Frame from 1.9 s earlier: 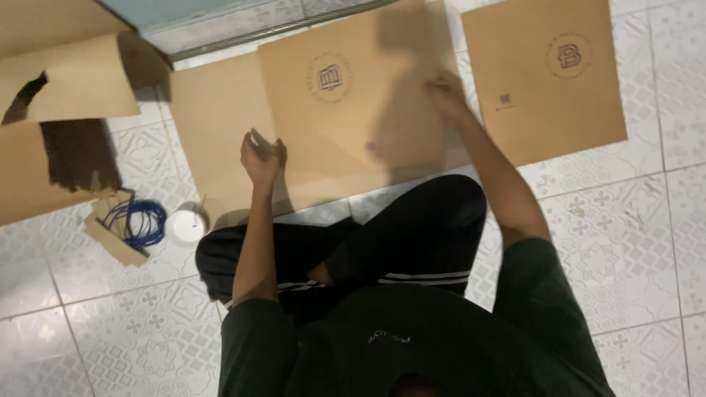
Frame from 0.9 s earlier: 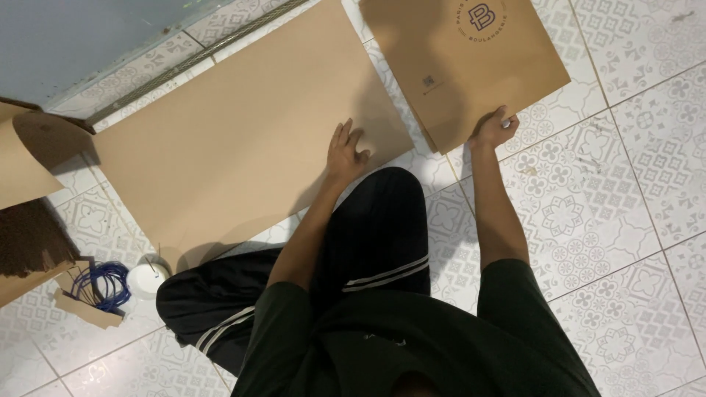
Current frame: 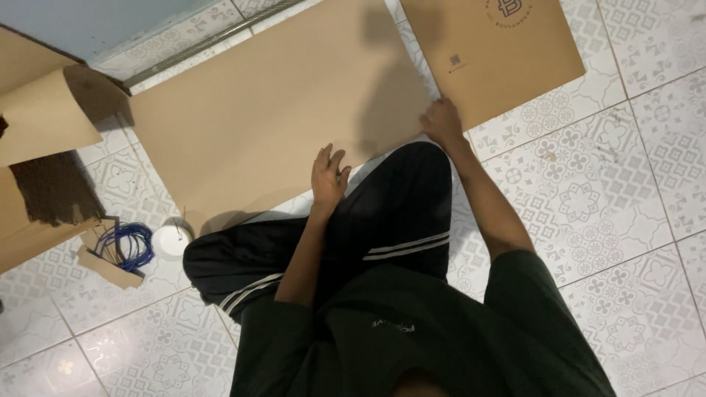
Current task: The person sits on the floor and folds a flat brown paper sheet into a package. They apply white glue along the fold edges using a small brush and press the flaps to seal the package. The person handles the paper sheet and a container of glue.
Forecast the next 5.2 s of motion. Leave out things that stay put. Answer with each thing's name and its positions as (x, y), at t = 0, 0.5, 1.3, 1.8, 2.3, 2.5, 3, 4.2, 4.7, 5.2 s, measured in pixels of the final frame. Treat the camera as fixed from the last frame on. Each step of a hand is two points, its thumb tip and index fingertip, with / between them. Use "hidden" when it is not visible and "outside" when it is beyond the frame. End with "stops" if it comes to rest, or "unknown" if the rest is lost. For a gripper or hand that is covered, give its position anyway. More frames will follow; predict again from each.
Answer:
large brown paper sheet with logo: (285, 101) (279, 112) (248, 129) (242, 131) (255, 123) (251, 130) (253, 138) (262, 145) (263, 141) (260, 147)
left hand: (351, 167)/(344, 150) (308, 159)/(306, 152) (266, 173)/(263, 165) (279, 175)/(282, 171) (259, 197)/(262, 201) (253, 207)/(252, 211) (217, 214)/(219, 217) (306, 187)/(283, 162) (302, 187)/(281, 160) (325, 187)/(312, 166)
right hand: (418, 116)/(429, 107) (374, 97)/(379, 112) (266, 204)/(292, 189) (296, 160)/(315, 164) (325, 121)/(315, 88) (259, 157)/(251, 125) (225, 182)/(212, 156) (280, 157)/(270, 134) (279, 154)/(270, 131) (290, 150)/(280, 128)

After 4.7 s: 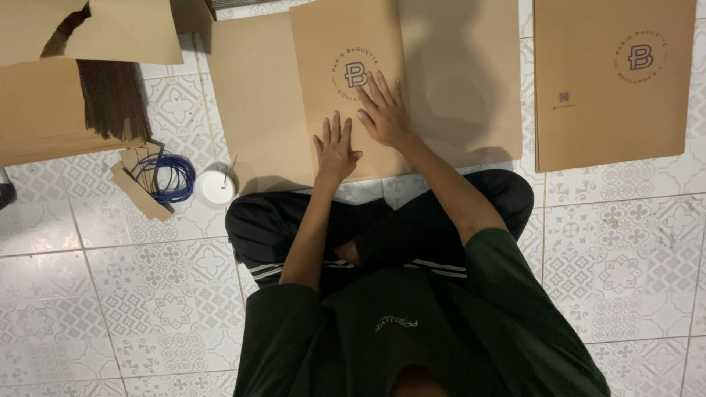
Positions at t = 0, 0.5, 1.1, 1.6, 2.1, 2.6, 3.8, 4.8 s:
left hand: (359, 152)/(347, 119) (389, 159)/(383, 134) (412, 156)/(409, 139) (415, 150)/(417, 130) (412, 150)/(414, 135) (407, 169)/(415, 152) (420, 166)/(407, 103) (413, 161)/(401, 111)
right hand: (357, 112)/(357, 85) (370, 111)/(365, 85) (375, 76)/(385, 44) (390, 32)/(391, 8) (402, 13)/outside (401, 3)/outside (399, 15)/outside (407, 154)/(399, 107)

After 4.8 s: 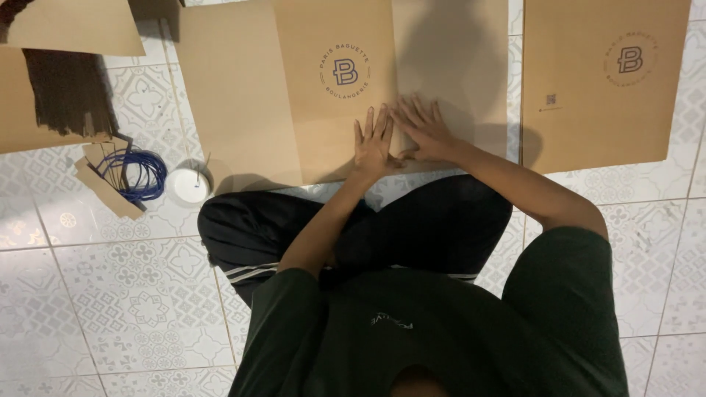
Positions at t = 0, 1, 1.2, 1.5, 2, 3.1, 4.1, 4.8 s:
left hand: (403, 166)/(391, 115) (404, 174)/(392, 113) (406, 172)/(391, 111) (408, 172)/(393, 113) (405, 181)/(395, 123) (408, 180)/(395, 122) (285, 142)/(251, 122) (275, 139)/(240, 123)
right hand: (396, 161)/(390, 111) (398, 118)/(386, 76) (400, 115)/(384, 69) (400, 116)/(391, 62) (406, 85)/(420, 22) outside (328, 149)/(322, 124) (319, 161)/(318, 122)

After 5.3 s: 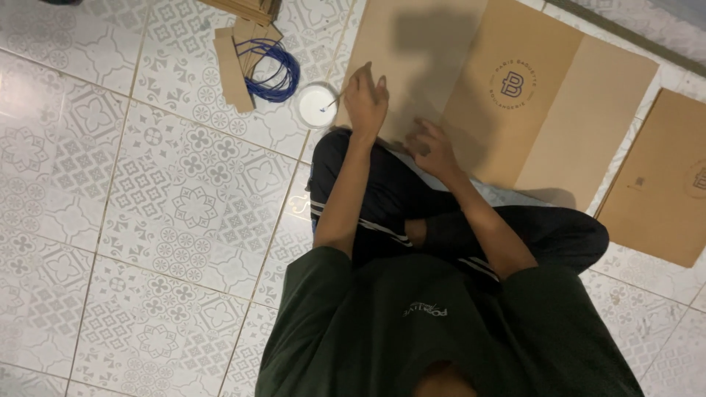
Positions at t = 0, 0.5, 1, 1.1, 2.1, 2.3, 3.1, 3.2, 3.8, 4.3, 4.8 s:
large brown paper sheet with logo: (461, 79) (459, 78) (466, 79) (468, 80) (475, 83) (477, 83) (478, 83) (480, 82) (478, 86) (490, 92) (493, 96)
left hand: (382, 81)/(369, 64) (367, 67)/(362, 63) (359, 82)/(356, 70) (369, 90)/(366, 70) (395, 56)/(402, 56) (392, 92)/(375, 75) (372, 86)/(349, 72) (378, 81)/(357, 67) (406, 51)/(409, 49) (451, 91)/(446, 66) (455, 93)/(422, 64)
right hand: (407, 147)/(409, 137) (417, 135)/(421, 136) (426, 133)/(430, 123) (435, 131)/(440, 116) (452, 138)/(464, 122) (505, 124)/(532, 113) (513, 124)/(547, 110) (510, 125)/(544, 111) (447, 118)/(474, 93) (450, 123)/(460, 102) (475, 88)/(454, 85)

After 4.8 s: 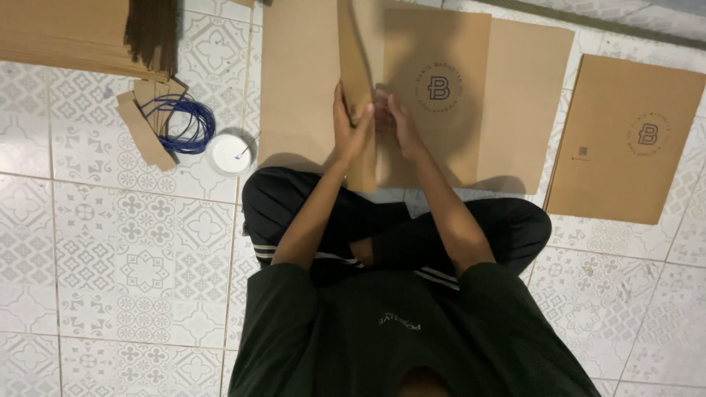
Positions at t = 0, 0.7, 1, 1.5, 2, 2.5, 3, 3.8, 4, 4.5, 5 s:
left hand: (374, 102)/(338, 79) (318, 87)/(303, 74) (317, 92)/(327, 74) (358, 100)/(348, 79) (385, 116)/(372, 90) (364, 120)/(359, 99) (349, 119)/(349, 103) (344, 118)/(344, 80) (344, 118)/(342, 80) (339, 123)/(344, 75) (354, 112)/(348, 80)
right hand: (391, 94)/(376, 92) (355, 104)/(350, 91) (348, 116)/(350, 88) (350, 122)/(354, 83) (387, 90)/(398, 65) (361, 98)/(357, 77) (348, 113)/(340, 90) (347, 129)/(338, 111) (350, 124)/(338, 105) (343, 77)/(338, 46) (344, 45)/(340, 17)

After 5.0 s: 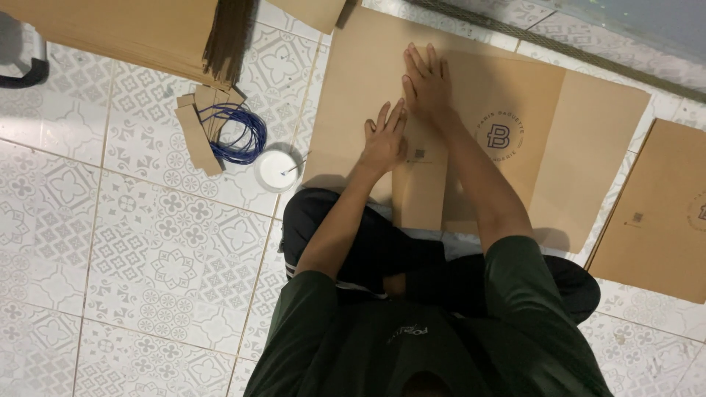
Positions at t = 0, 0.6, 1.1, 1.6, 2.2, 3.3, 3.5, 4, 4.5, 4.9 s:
large brown paper sheet with logo: (475, 141) (470, 141) (474, 137) (470, 138) (472, 141) (464, 145) (471, 134) (482, 112) (473, 115) (472, 112)
left hand: (401, 142)/(402, 111) (394, 133)/(401, 112) (407, 125)/(388, 99) (400, 130)/(388, 100) (395, 130)/(391, 101) (386, 132)/(397, 96) (400, 119)/(402, 87) (412, 77)/(413, 56) (397, 85)/(409, 60) (392, 86)/(409, 59)
right hand: (405, 78)/(406, 52) (405, 101)/(402, 80) (400, 114)/(415, 75) (403, 91)/(417, 72) (402, 135)/(398, 113) (411, 79)/(406, 49) (419, 80)/(414, 67) (403, 89)/(406, 95) (391, 138)/(395, 144) (384, 175)/(381, 167)

